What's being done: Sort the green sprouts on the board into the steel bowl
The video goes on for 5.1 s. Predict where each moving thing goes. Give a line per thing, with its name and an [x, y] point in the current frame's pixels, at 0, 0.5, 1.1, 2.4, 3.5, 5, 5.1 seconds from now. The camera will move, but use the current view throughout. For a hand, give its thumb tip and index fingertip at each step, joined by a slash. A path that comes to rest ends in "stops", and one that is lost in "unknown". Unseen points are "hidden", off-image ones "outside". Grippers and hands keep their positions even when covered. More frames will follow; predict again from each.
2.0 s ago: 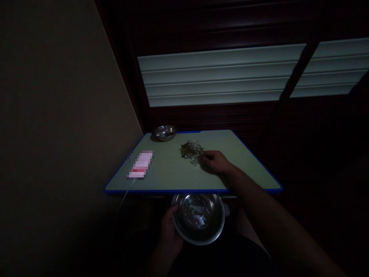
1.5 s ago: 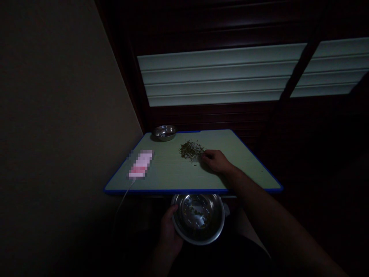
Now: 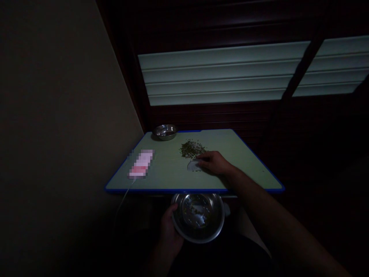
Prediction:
clear plastic scraper: [195, 165] [196, 174] [197, 183] [203, 152] [198, 157] stops
right hand: [198, 164]/[195, 159] [195, 173]/[194, 170] [195, 182]/[195, 179] [209, 154]/[208, 154] [202, 159]/[201, 159] stops

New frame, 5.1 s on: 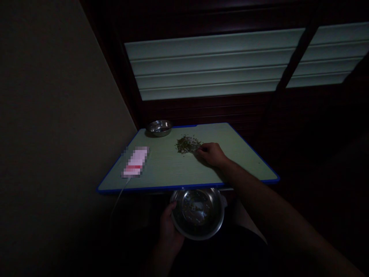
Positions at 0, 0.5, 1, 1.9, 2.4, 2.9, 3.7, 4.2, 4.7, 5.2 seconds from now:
right hand: [199, 151]/[199, 154] [193, 155]/[192, 156] [192, 156]/[192, 157] [198, 151]/[199, 154] [197, 151]/[197, 153] [197, 153]/[197, 154] [197, 154]/[196, 155] [196, 155]/[197, 157] [199, 152]/[199, 156] [197, 152]/[197, 154]

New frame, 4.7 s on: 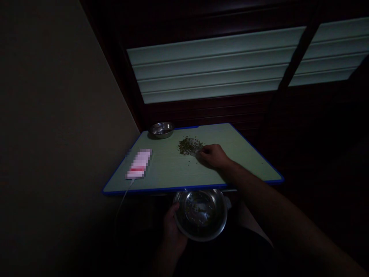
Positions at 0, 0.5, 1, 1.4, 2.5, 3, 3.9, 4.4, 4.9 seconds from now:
clear plastic scraper: [196, 152] [195, 152] [196, 153] [194, 154] [193, 157] [192, 159] [194, 167] [196, 163] [201, 170]
right hand: [201, 153]/[201, 157] [199, 153]/[199, 155] [200, 154]/[200, 156] [200, 154]/[200, 156] [198, 158]/[196, 152] [196, 159]/[196, 152] [195, 164]/[191, 161] [198, 161]/[196, 159] [201, 168]/[206, 164]

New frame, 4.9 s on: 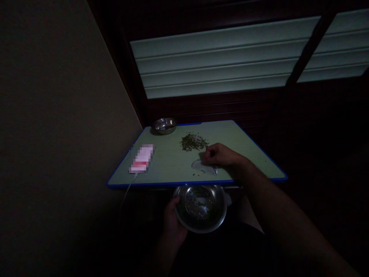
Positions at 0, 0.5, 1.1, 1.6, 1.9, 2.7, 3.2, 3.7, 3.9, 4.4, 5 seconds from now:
clear plastic scraper: [204, 166] [200, 174] [200, 177] [198, 157] [199, 152] [203, 148] stops
right hand: [203, 164]/[208, 160] [199, 170]/[204, 166] [201, 174]/[202, 170] [203, 153]/[204, 153] [205, 154]/[203, 151] [204, 148]/[204, 148] stops

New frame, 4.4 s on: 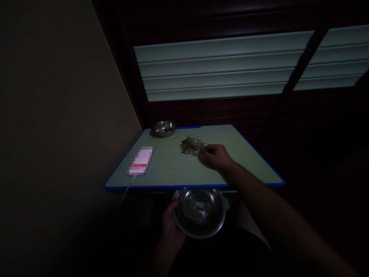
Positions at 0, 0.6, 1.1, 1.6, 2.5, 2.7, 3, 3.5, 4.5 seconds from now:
clear plastic scraper: [201, 152] [202, 152] [201, 152] [199, 153] [200, 153] [198, 153] [198, 153] [196, 154] [193, 156]

